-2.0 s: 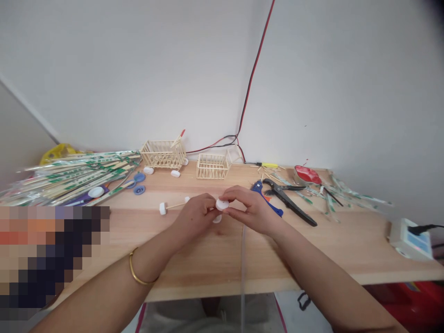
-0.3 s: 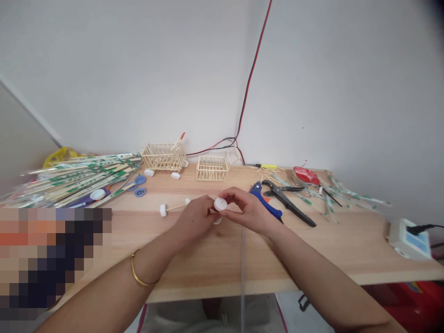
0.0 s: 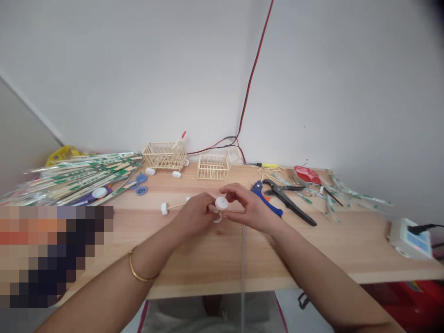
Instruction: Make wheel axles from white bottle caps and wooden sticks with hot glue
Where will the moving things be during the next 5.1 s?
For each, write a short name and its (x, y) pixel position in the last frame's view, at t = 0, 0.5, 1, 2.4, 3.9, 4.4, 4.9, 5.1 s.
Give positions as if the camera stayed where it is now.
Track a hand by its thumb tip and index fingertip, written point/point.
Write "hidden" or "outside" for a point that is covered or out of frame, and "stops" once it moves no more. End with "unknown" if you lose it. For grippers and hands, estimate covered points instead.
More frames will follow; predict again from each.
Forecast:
wooden axle with two white bottle cap wheels: (219, 210) (219, 209) (219, 208) (218, 205) (237, 184) (244, 181) (231, 202) (232, 202)
left hand: (219, 212)/(216, 212) (217, 220)/(215, 219) (217, 221)/(217, 217) (217, 215)/(222, 213) (230, 202)/(232, 191) (229, 214)/(228, 218) (222, 191)/(224, 187) (223, 193)/(225, 190)
right hand: (226, 215)/(221, 192) (226, 223)/(224, 214) (220, 215)/(217, 212) (221, 211)/(219, 211) (236, 185)/(235, 190) (244, 182)/(244, 185) (231, 200)/(232, 206) (230, 201)/(231, 206)

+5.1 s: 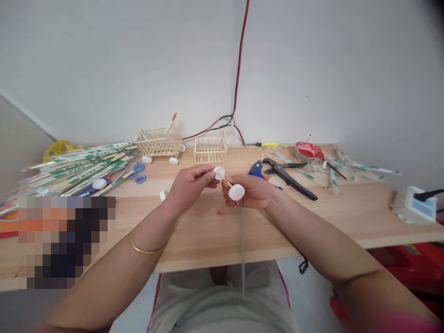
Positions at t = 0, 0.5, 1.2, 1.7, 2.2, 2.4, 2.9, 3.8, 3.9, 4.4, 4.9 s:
right hand: (225, 181)/(227, 186) (224, 182)/(231, 192) (226, 180)/(231, 187) (224, 179)/(231, 189) (223, 180)/(229, 191) (222, 183)/(226, 194) (222, 181)/(229, 194) stops

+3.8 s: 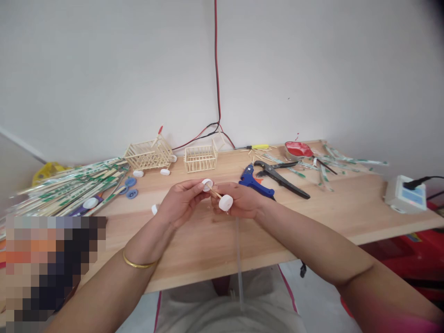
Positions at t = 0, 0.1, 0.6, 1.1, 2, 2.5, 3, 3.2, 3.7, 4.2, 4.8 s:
wooden axle with two white bottle cap wheels: (216, 193) (217, 194) (215, 195) (214, 194) (207, 196) (211, 190) (205, 195) (200, 193) (190, 187) stops
blue hot glue gun: (253, 181) (253, 181) (253, 181) (253, 181) (253, 181) (253, 181) (253, 181) (246, 178) (248, 171) (238, 172) (225, 184)
left hand: (206, 185)/(210, 182) (206, 185)/(210, 183) (206, 185)/(210, 183) (201, 180)/(207, 177) (208, 190)/(203, 175) (212, 192)/(204, 175) (210, 191)/(203, 175) (203, 186)/(198, 175) (191, 181)/(190, 177) unknown
right hand: (212, 188)/(220, 198) (211, 188)/(219, 198) (211, 187)/(220, 198) (212, 187)/(219, 200) (207, 196)/(210, 201) (213, 198)/(211, 183) (219, 191)/(218, 170) (241, 179)/(244, 170) (249, 180)/(253, 178) (232, 180)/(230, 184) (220, 194)/(225, 191)

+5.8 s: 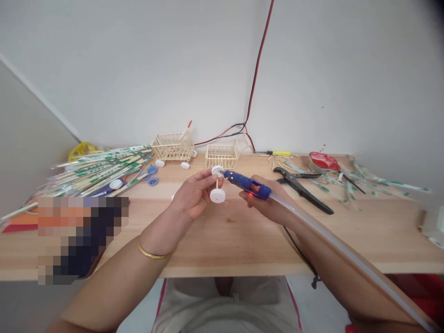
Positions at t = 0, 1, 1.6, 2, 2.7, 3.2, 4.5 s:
wooden axle with two white bottle cap wheels: (218, 183) (215, 182) (216, 182) (228, 191) (237, 194) (249, 183) (254, 182)
blue hot glue gun: (248, 185) (251, 183) (265, 181) (278, 173) stops
left hand: (221, 177)/(221, 172) (219, 176)/(218, 170) (220, 176)/(216, 170) (232, 183)/(230, 178) (228, 180)/(231, 180) (230, 182)/(234, 180) (230, 182)/(242, 180)
right hand: (241, 194)/(250, 195) (244, 192)/(252, 193) (264, 184)/(267, 178) (230, 201)/(224, 195) (241, 202)/(232, 197) (251, 187)/(248, 184) (254, 183)/(254, 182)

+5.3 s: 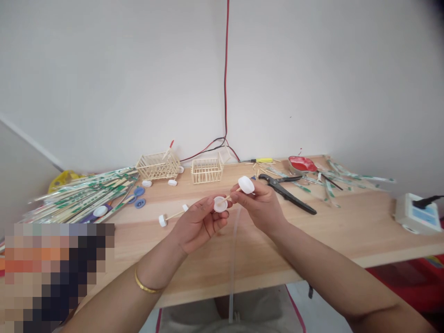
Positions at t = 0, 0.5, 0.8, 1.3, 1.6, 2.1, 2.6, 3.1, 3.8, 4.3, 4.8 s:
left hand: (216, 200)/(225, 197) (218, 201)/(225, 198) (216, 201)/(223, 196) (216, 201)/(223, 196) (217, 202)/(224, 197) (219, 203)/(224, 199) (220, 204)/(226, 199) (221, 203)/(227, 199) (220, 203)/(227, 200) (219, 202)/(226, 200) (225, 212)/(228, 201)
right hand: (231, 196)/(233, 195) (232, 197)/(235, 198) (232, 196)/(234, 197) (233, 197)/(235, 194) (231, 200)/(233, 198) (228, 201)/(232, 202) (228, 200)/(231, 202) (225, 198)/(227, 201) stops

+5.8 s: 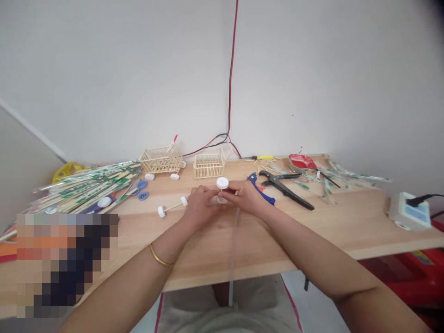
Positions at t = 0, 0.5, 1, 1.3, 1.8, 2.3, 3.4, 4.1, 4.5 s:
left hand: (225, 204)/(223, 193) (222, 204)/(221, 195) (222, 204)/(221, 197) (222, 206)/(221, 196) (211, 191)/(215, 190) (214, 195)/(219, 193) (217, 198)/(223, 196) stops

